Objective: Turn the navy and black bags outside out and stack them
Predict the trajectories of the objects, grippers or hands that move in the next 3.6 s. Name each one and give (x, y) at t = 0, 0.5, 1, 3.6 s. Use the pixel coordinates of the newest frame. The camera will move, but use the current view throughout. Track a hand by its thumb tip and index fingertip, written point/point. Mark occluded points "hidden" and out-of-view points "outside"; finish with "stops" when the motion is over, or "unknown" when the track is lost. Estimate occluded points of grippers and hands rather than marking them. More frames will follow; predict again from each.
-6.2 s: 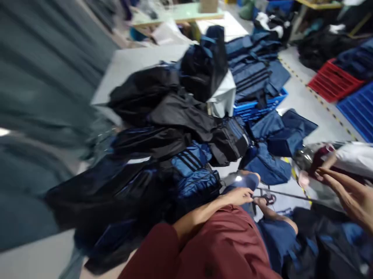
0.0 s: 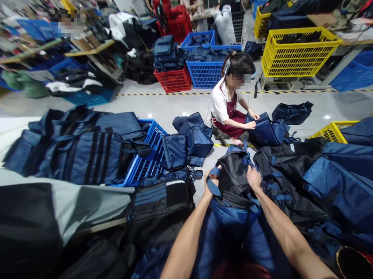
navy and black bag: (234, 186) (239, 185) (237, 192) (231, 195)
right hand: (250, 163)/(250, 168) (268, 163)/(266, 169) (269, 173)/(265, 178) (261, 191)/(271, 183)

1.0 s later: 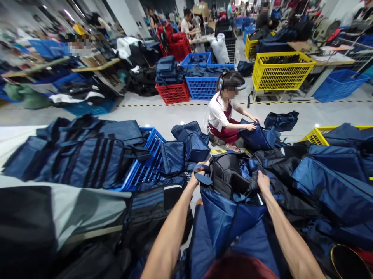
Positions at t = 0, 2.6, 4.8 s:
navy and black bag: (232, 190) (226, 193) (214, 187)
left hand: (208, 161)/(208, 163) (194, 169)/(198, 168) (216, 189)/(216, 194)
right hand: (260, 173)/(258, 178) (253, 188)/(262, 181) (233, 134)/(234, 134)

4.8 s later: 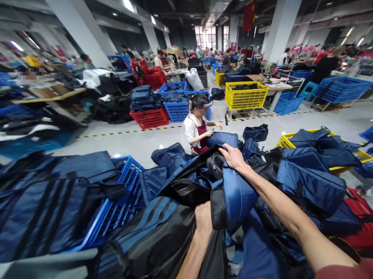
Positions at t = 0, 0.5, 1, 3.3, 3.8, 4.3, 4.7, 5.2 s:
navy and black bag: (210, 205) (216, 214) (225, 209) (220, 205) (220, 208) (230, 205) (231, 212) (224, 210)
left hand: (211, 208)/(213, 213) (215, 195)/(214, 188) (219, 196)/(212, 190) (197, 207)/(196, 205) (190, 201)/(191, 203) (219, 217)/(216, 206) (228, 209)/(215, 198) (210, 211)/(210, 206)
right hand: (220, 149)/(221, 149) (232, 174)/(233, 178) (233, 175)/(234, 167) unknown

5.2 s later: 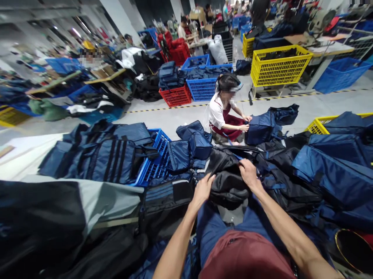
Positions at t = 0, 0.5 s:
left hand: (215, 177)/(217, 173) (209, 185)/(206, 176)

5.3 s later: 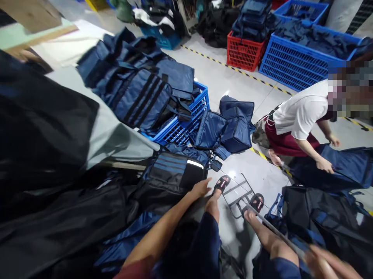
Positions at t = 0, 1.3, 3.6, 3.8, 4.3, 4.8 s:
navy and black bag: (209, 130) (226, 161) hidden hidden outside (301, 269)
left hand: (210, 188)/(212, 178) (208, 135)/(203, 137) unknown

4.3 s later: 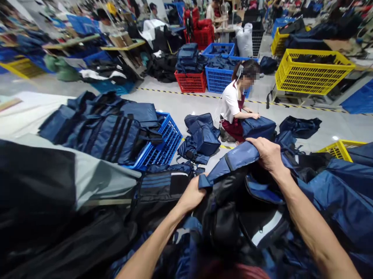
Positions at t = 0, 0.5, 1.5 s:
navy and black bag: (245, 198) (241, 182) (239, 182)
left hand: (207, 190)/(211, 182) (224, 159)/(223, 150) unknown
right hand: (253, 149)/(245, 139) (247, 151)/(245, 152) (251, 171)/(251, 152)

